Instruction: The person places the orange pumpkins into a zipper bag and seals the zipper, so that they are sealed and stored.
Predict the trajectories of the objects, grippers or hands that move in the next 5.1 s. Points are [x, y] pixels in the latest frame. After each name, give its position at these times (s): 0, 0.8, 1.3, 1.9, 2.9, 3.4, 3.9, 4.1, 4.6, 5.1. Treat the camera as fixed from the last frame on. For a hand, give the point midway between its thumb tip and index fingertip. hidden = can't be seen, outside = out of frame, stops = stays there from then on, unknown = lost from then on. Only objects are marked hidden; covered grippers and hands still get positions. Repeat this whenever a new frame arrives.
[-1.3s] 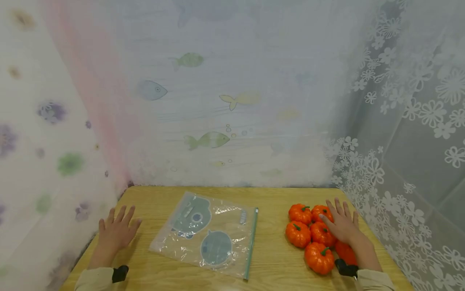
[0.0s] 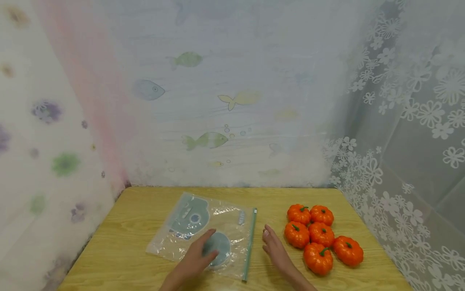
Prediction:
clear zipper bag with blue print: [206, 235] [206, 233] [205, 232] [205, 232] [204, 234] [206, 235] [213, 232] [212, 231] [214, 226] [215, 217]
left hand: [216, 240] [231, 233] [235, 232] [239, 228] [234, 224] [232, 220] [228, 207] [225, 205] [205, 197] [192, 196]
right hand: [263, 227] [255, 225] [245, 229] [240, 229] [235, 226] [236, 220] [237, 207] [236, 206] [245, 205] [252, 203]

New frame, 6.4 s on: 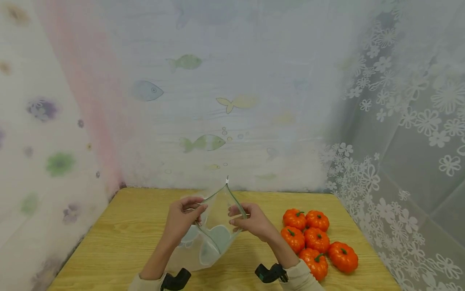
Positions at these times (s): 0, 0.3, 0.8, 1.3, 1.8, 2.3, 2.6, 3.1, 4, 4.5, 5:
clear zipper bag with blue print: [208, 231] [205, 232] [204, 232] [205, 229] [205, 232] [204, 232] [202, 233] [200, 231] [195, 231] stops
small orange pumpkin: [314, 264] [314, 264] [314, 264] [314, 264] [314, 264] [314, 264] [314, 264] [314, 264] [314, 264] [314, 264] [304, 261]
left hand: [204, 204] [198, 203] [192, 204] [184, 205] [187, 206] [194, 201] stops
right hand: [228, 216] [231, 213] [231, 212] [240, 210] [239, 209] [243, 209] [251, 212] [258, 225] [290, 238] [304, 243] [310, 256]

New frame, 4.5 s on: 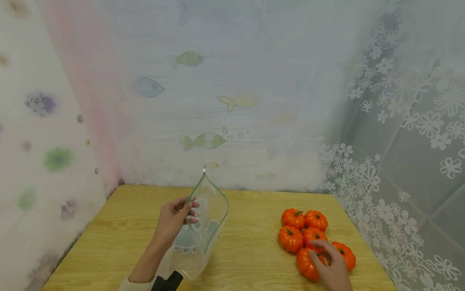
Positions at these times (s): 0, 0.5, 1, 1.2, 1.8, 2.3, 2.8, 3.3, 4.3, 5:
clear zipper bag with blue print: [195, 229] [196, 229] [197, 230] [197, 230] [199, 231] [200, 231] [200, 231] [199, 232] [202, 235] [204, 236]
small orange pumpkin: [310, 264] [311, 264] [309, 261] [307, 261] [299, 261] [295, 259] [286, 255] [270, 259] [256, 263] [245, 244]
left hand: [192, 201] [194, 202] [195, 203] [196, 204] [197, 204] [198, 203] [199, 204] [198, 204] [201, 206] [203, 207]
right hand: [306, 244] [311, 256] [307, 257] [305, 259] [298, 260] [295, 257] [289, 255] [275, 258] [261, 259] [252, 244]

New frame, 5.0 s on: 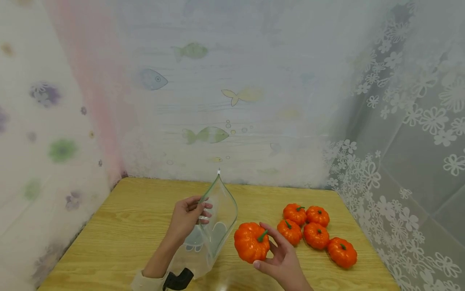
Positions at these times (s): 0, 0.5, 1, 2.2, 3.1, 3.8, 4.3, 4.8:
small orange pumpkin: [251, 242] [241, 229] [228, 210] [227, 208] [233, 216] [229, 221] stops
right hand: [254, 238] [243, 227] [231, 209] [228, 206] [231, 214] [226, 220] stops

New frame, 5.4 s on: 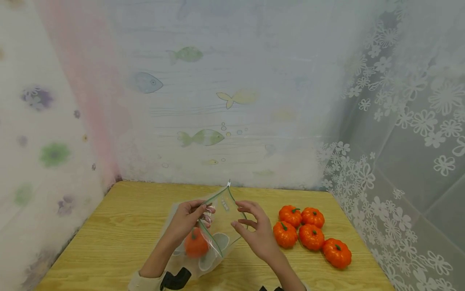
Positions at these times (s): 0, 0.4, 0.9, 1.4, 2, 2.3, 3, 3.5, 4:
left hand: [208, 206] [205, 204] [201, 199] [201, 202] stops
right hand: [231, 212] [248, 209] [263, 216] [277, 221] [287, 229] [287, 229] [279, 229] [277, 228] [274, 226]

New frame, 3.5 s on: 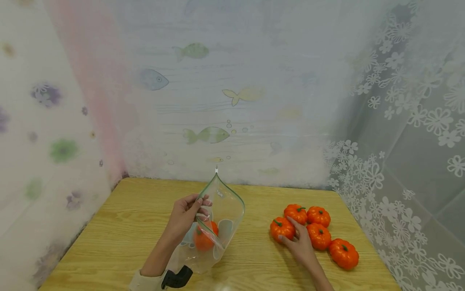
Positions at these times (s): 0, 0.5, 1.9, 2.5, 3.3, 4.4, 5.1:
small orange pumpkin: [282, 230] [279, 227] [266, 229] [264, 227] [257, 220] [237, 220] [226, 218]
right hand: [280, 225] [277, 223] [267, 226] [266, 226] [262, 221] [241, 218] [229, 215]

